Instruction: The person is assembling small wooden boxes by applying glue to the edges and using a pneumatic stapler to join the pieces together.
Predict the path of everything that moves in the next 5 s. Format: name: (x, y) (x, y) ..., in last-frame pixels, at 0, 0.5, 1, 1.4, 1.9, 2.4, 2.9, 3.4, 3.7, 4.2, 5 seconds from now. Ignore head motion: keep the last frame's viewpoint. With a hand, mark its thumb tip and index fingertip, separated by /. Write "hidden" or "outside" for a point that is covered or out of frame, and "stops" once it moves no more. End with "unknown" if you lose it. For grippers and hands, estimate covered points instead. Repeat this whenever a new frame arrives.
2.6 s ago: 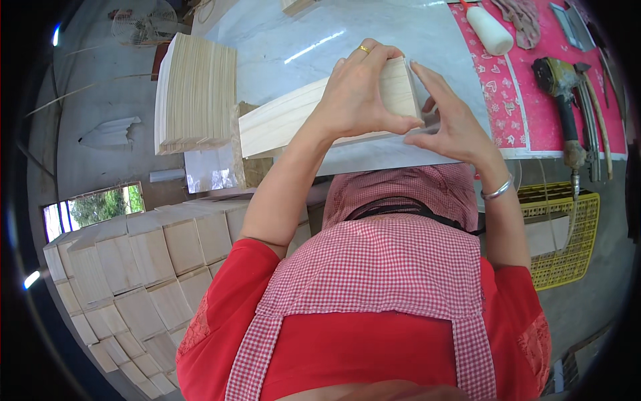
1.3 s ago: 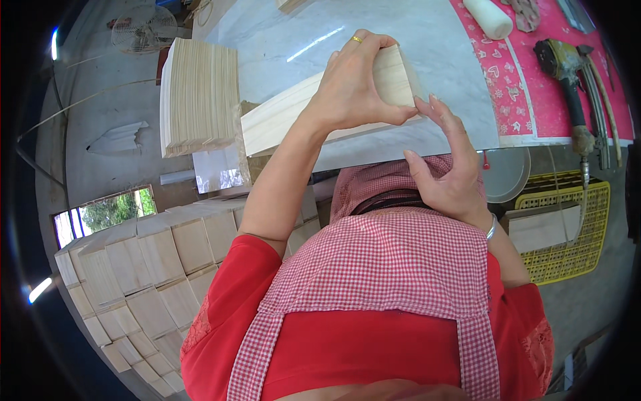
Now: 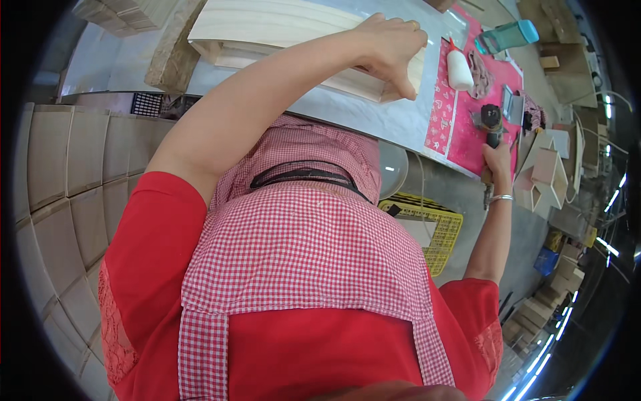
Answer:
rectangular wooden box frame: (311, 40) (306, 37) (303, 41) (306, 39) (305, 43) (304, 44) (313, 46) (370, 58) (394, 72) (400, 74) (401, 79)
pneumatic stapler: (491, 125) (498, 115) (490, 107) (491, 105) (496, 68) (493, 61) (510, 87) (534, 145) (537, 129) (514, 60) (481, 38)
left hand: (405, 91)/(418, 43) (401, 90)/(409, 43) (398, 89)/(407, 44) (409, 91)/(415, 47) (402, 96)/(406, 50) (399, 97)/(406, 50) (375, 120)/(381, 91) (366, 100)/(358, 75) (379, 153)/(385, 132) (338, 68)/(346, 10) (344, 76)/(358, 17)
right hand: (482, 146)/(490, 148) (486, 136)/(496, 115) (479, 134)/(488, 110) (480, 133)/(486, 109) (486, 90)/(492, 74) (484, 79)/(487, 68) (496, 102)/(500, 89) (519, 161)/(524, 156) (523, 143)/(527, 133) (503, 85)/(513, 64) (470, 61)/(474, 38)

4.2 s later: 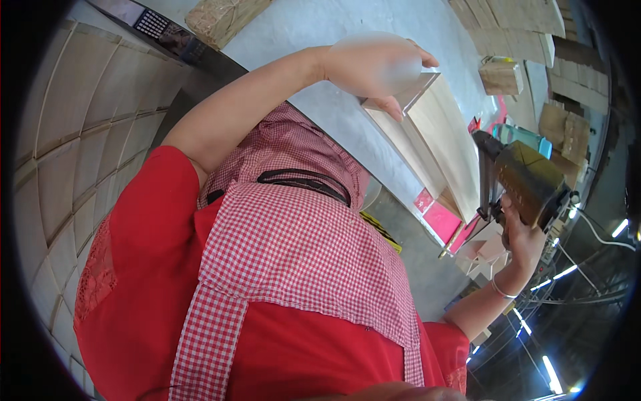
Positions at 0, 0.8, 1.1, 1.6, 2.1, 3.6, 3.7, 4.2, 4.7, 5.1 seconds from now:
rectangular wooden box frame: (436, 145) (433, 148) (434, 153) (434, 150) (434, 151) (432, 152) (432, 153) (434, 154) (430, 159) (429, 157)
pneumatic stapler: (523, 182) (512, 156) (514, 164) (504, 235) (490, 240) (514, 127) (516, 127) (508, 155) (496, 160) (497, 158)
left hand: (394, 116)/(434, 68) (395, 128)/(437, 79) (395, 128)/(440, 85) (390, 124)/(432, 81) (392, 127)/(436, 82) (394, 133)/(438, 87) (394, 134)/(439, 87) (403, 126)/(424, 75) (400, 104)/(420, 79) (400, 103)/(420, 79)
right hand: (504, 200)/(520, 188) (496, 175)/(509, 157) (499, 180)/(510, 166) (495, 235)/(497, 239) (483, 241)/(482, 245) (499, 151)/(504, 140) (498, 150)/(503, 139) (485, 182)/(503, 161) (471, 191)/(491, 166) (474, 187)/(488, 165)

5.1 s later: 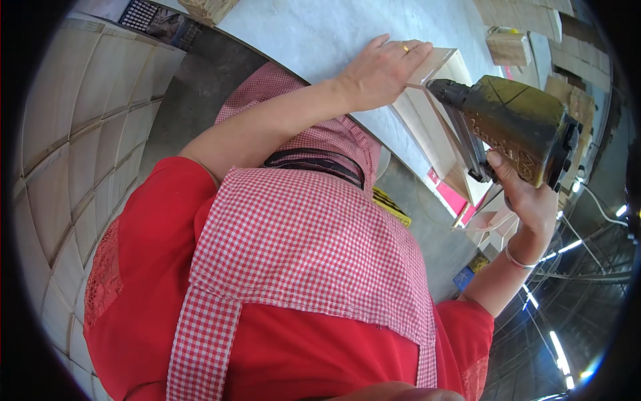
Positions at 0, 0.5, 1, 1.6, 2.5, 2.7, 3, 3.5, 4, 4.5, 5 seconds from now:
rectangular wooden box frame: (441, 128) (440, 114) (402, 57) (405, 57) (428, 66) (422, 59) (412, 52) stops
pneumatic stapler: (513, 130) (547, 192) (475, 164) (474, 181) stops
white glue bottle with red nozzle: (483, 117) (483, 117) (483, 117) (483, 117) (483, 117) (483, 117) (483, 117) (497, 129) (439, 71) (427, 52) (447, 20)
left hand: (408, 73)/(428, 48) (393, 54)/(400, 25) outside outside outside outside outside (343, 36)/(339, 31) (391, 101)/(410, 87) (381, 108)/(405, 90) (381, 106)/(404, 89)
right hand: (490, 159)/(503, 136) (529, 193)/(530, 196) (462, 175)/(480, 174) (461, 158)/(458, 146) (501, 137)/(467, 110) (496, 129)/(461, 107) (483, 113)/(489, 116) (492, 125)/(495, 128) (441, 81)/(466, 69) (417, 59)/(455, 45) (436, 20)/(473, 20)

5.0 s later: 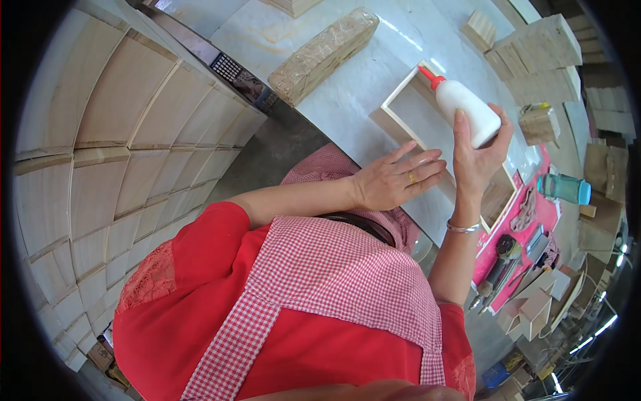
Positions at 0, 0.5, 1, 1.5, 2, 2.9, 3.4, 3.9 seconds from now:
white glue bottle with red nozzle: (466, 111) (483, 129) (502, 163) (506, 170) (521, 208) (517, 255) (503, 260) (440, 151)
right hand: (458, 112)/(491, 106) (477, 130)/(506, 127) (498, 159)/(522, 161) (500, 166)/(524, 166) (517, 205)/(536, 207) (515, 251)/(529, 255) (499, 260)/(515, 257) (440, 151)/(467, 140)

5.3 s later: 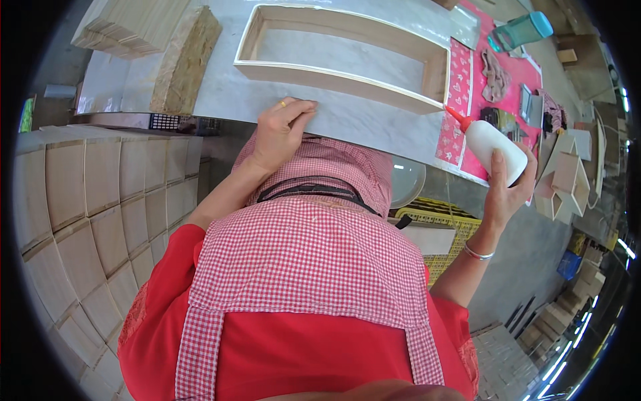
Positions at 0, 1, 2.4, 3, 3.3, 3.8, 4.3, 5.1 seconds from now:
white glue bottle with red nozzle: (493, 150) (476, 64) (469, 59) stops
thin plywood panel: hidden hidden hidden (366, 27) (337, 40) (325, 46) (341, 45) (350, 50)
left hand: (310, 113)/(312, 105) (276, 94)/(280, 91) (232, 92)/(231, 82) (223, 110)/(225, 99) (236, 79)/(231, 68) (243, 67)/(234, 63) stops
right hand: (499, 148)/(514, 143) (481, 78)/(494, 88) (457, 255)/(452, 263) (434, 117)/(444, 36) (425, 95)/(403, 17) (419, 87)/(396, 17) (405, 94)/(394, 27) (443, 113)/(449, 115)

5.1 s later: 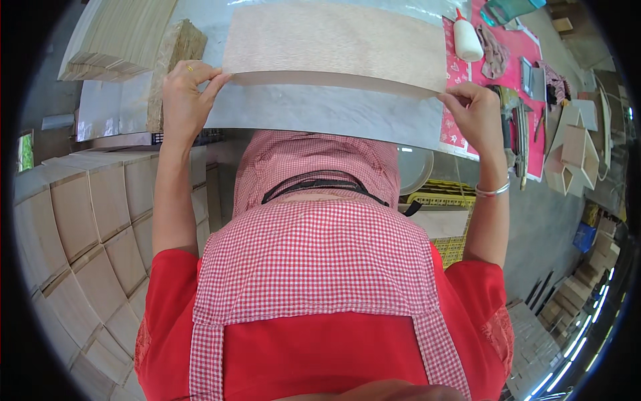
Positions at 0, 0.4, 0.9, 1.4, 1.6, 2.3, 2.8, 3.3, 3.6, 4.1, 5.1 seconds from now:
rectangular wooden box frame: (335, 80) (335, 80) (335, 80) (353, 84) (348, 84) (354, 86) (348, 84) (342, 87) (350, 92) (334, 92) (380, 109)
pneumatic stapler: (512, 115) (512, 115) (503, 110) (519, 108) (512, 118) (502, 116) (495, 112) (484, 110) (480, 107) (473, 101) (474, 103)
thin plywood panel: (338, 42) (338, 42) (328, 30) (326, 30) (319, 33) (321, 40) (316, 40) (356, 47) (369, 50) (351, 52) (400, 51)
left hand: (226, 75)/(219, 71) (224, 78)/(211, 69) (423, 95)/(414, 38) (417, 84)/(409, 40) (414, 81)/(403, 37) (411, 78)/(403, 38) (410, 86)/(401, 38) (303, 88)/(304, 49) (311, 88)/(299, 41) (304, 87)/(291, 42) (361, 91)/(348, 40)
right hand: (444, 94)/(450, 96) (439, 95)/(446, 91) (493, 129)/(515, 123) (508, 121)/(520, 118) (503, 134)/(509, 138) (491, 133)/(496, 132) (481, 132)/(490, 134) (473, 131)/(482, 126) unknown

